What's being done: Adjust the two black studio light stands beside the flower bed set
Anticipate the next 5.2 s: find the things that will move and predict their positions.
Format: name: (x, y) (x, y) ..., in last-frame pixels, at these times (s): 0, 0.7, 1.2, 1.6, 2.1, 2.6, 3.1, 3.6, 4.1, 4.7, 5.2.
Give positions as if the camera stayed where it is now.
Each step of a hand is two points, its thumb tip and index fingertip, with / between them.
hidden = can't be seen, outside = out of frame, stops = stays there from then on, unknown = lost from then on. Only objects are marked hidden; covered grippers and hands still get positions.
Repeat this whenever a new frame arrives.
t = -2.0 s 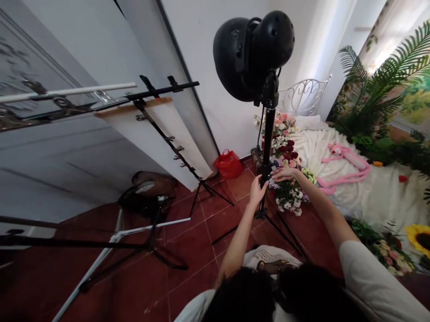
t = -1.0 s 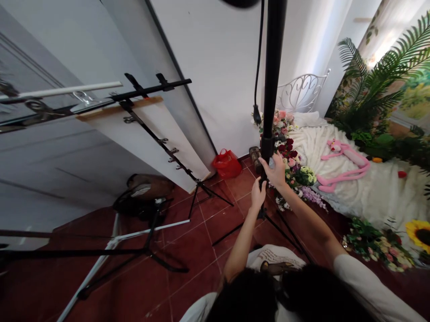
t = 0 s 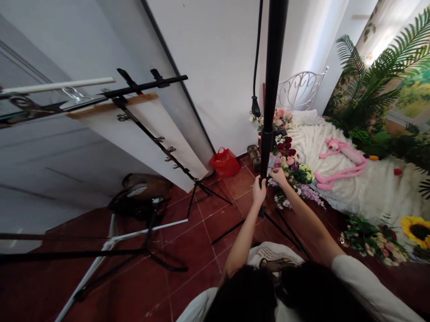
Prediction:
black light stand with dome reflector lamp: (267, 140) (281, 196) (281, 196) (281, 196) (281, 196) (281, 196) (281, 196) (281, 196) (281, 196) (269, 141) (268, 138)
black light stand with red-striped LED light: hidden (390, 301) (390, 301) outside outside (414, 305) (400, 297) (399, 298) (392, 302) stops
left hand: (264, 179)/(264, 176) (293, 211)/(292, 212) (386, 289)/(388, 290) (407, 311)/(409, 308) (406, 313)/(411, 307) (391, 310)/(401, 309) (401, 312)/(397, 309) (406, 317)/(407, 312) (304, 200)/(305, 200) (262, 185)/(260, 184) (265, 174)/(266, 174)
right hand: (267, 170)/(271, 169) (306, 227)/(306, 229) (376, 320)/(370, 311) (391, 321)/outside outside (409, 309)/outside outside outside (318, 228)/(321, 225) (271, 174)/(272, 176) (272, 178)/(269, 175)

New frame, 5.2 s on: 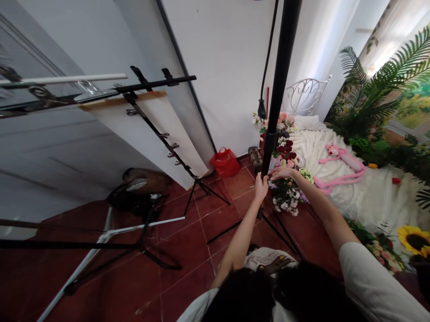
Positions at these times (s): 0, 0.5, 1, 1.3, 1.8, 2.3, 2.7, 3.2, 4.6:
black light stand with dome reflector lamp: (270, 140) (270, 140) (269, 137) (268, 140) (268, 143) (268, 146) (277, 196) stops
black light stand with red-striped LED light: (386, 310) (386, 310) (386, 310) (386, 310) (386, 310) (386, 310) (386, 310) (386, 310) (400, 309)
left hand: (266, 175)/(266, 175) (265, 176)/(266, 176) (271, 178)/(260, 169) (267, 178)/(263, 171) (268, 177)/(266, 173) (266, 180)/(263, 175) (285, 211)/(284, 208) (376, 295)/(380, 291) (388, 316)/(391, 316)
right hand: (272, 179)/(269, 176) (268, 165)/(272, 152) unknown

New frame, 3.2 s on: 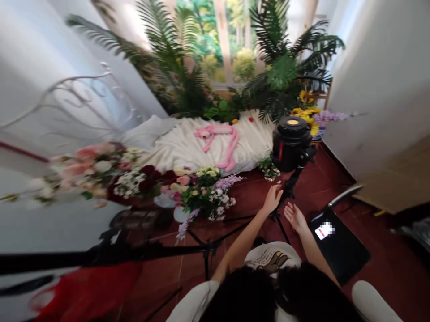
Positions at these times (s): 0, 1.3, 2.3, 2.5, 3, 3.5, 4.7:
black light stand with dome reflector lamp: (128, 252) (128, 252) (128, 252) (128, 252) (128, 252) (128, 252) (58, 227)
black light stand with red-striped LED light: (293, 179) (293, 178) (301, 160) (300, 160) (301, 158) (306, 158) (306, 158)
left hand: (281, 191)/(281, 186) (291, 190)/(292, 188) unknown
right hand: (291, 204)/(288, 203) (290, 188)/(292, 182) (298, 181)/(300, 177) (295, 194)/(295, 199) (293, 198)/(299, 201) (269, 209)/(272, 208) (150, 232)/(142, 231)

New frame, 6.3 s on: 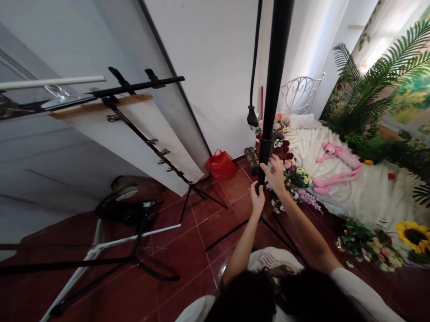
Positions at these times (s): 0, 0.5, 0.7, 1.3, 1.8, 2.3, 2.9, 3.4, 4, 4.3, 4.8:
black light stand with dome reflector lamp: (266, 145) (265, 145) (265, 145) (267, 194) stops
black light stand with red-striped LED light: outside outside outside outside outside outside outside (420, 319) (398, 308) (395, 314) (395, 314)
left hand: (260, 185)/(259, 181) (261, 185)/(259, 181) (261, 184)/(260, 181) (278, 213)/(278, 211) (360, 277)/(358, 275) (402, 317)/(401, 313) (401, 318)/(401, 313) (391, 297)/(396, 317) (393, 308)/(393, 314) (376, 291)/(378, 294) (271, 200)/(274, 201)
right hand: (263, 162)/(263, 157) (267, 177)/(268, 175) (266, 178)/(268, 177) (304, 227)/(299, 229) (371, 319)/(357, 303) outside outside (406, 314)/outside outside (364, 321)/(373, 321) (303, 222)/(307, 222)

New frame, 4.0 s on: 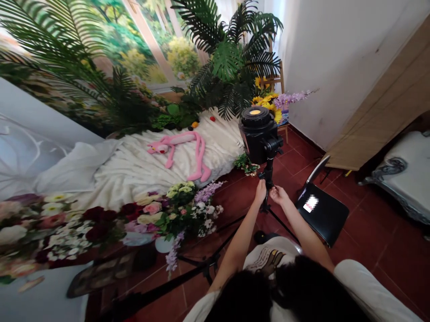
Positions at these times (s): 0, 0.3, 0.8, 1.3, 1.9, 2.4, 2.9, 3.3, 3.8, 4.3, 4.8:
black light stand with dome reflector lamp: (131, 304) (131, 304) (131, 304) outside outside outside outside outside outside outside (131, 297)
left hand: (264, 179)/(268, 179) (256, 186)/(259, 183) (157, 280)/(168, 266) outside (99, 312)/(98, 320) (101, 311)/(100, 317) (104, 312)/outside (112, 311)/(96, 320) (104, 316)/(94, 320) (114, 312)/outside (216, 228)/(214, 227)
right hand: (274, 185)/(275, 185) (271, 197)/(270, 192) (205, 227)/(204, 225) (89, 305)/(105, 294) (107, 299)/(102, 299) (91, 316)/outside outside outside (103, 303)/(104, 298) unknown

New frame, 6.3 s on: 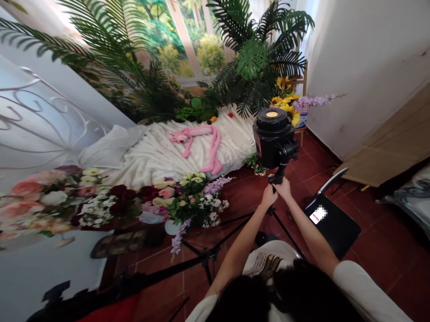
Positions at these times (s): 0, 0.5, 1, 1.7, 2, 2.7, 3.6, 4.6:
black light stand with dome reflector lamp: (131, 286) (131, 286) (131, 286) (131, 286) (131, 286) (131, 286) outside hidden
black light stand with red-striped LED light: (279, 174) (284, 152) (285, 154) (284, 153) (289, 158) (289, 158) hidden hidden
left hand: (278, 190)/(278, 184) (283, 179)/(281, 182) (282, 178)/(281, 184) (284, 183)/(282, 183) (255, 195)/(256, 194) (153, 277)/(161, 271) (119, 291)/(102, 300) (56, 319)/(84, 295)
right hand: (272, 183)/(274, 181) (271, 156)/(275, 158) (285, 192)/(286, 195) (279, 198)/(283, 196) (264, 199)/(266, 197) (139, 260)/(147, 262) unknown

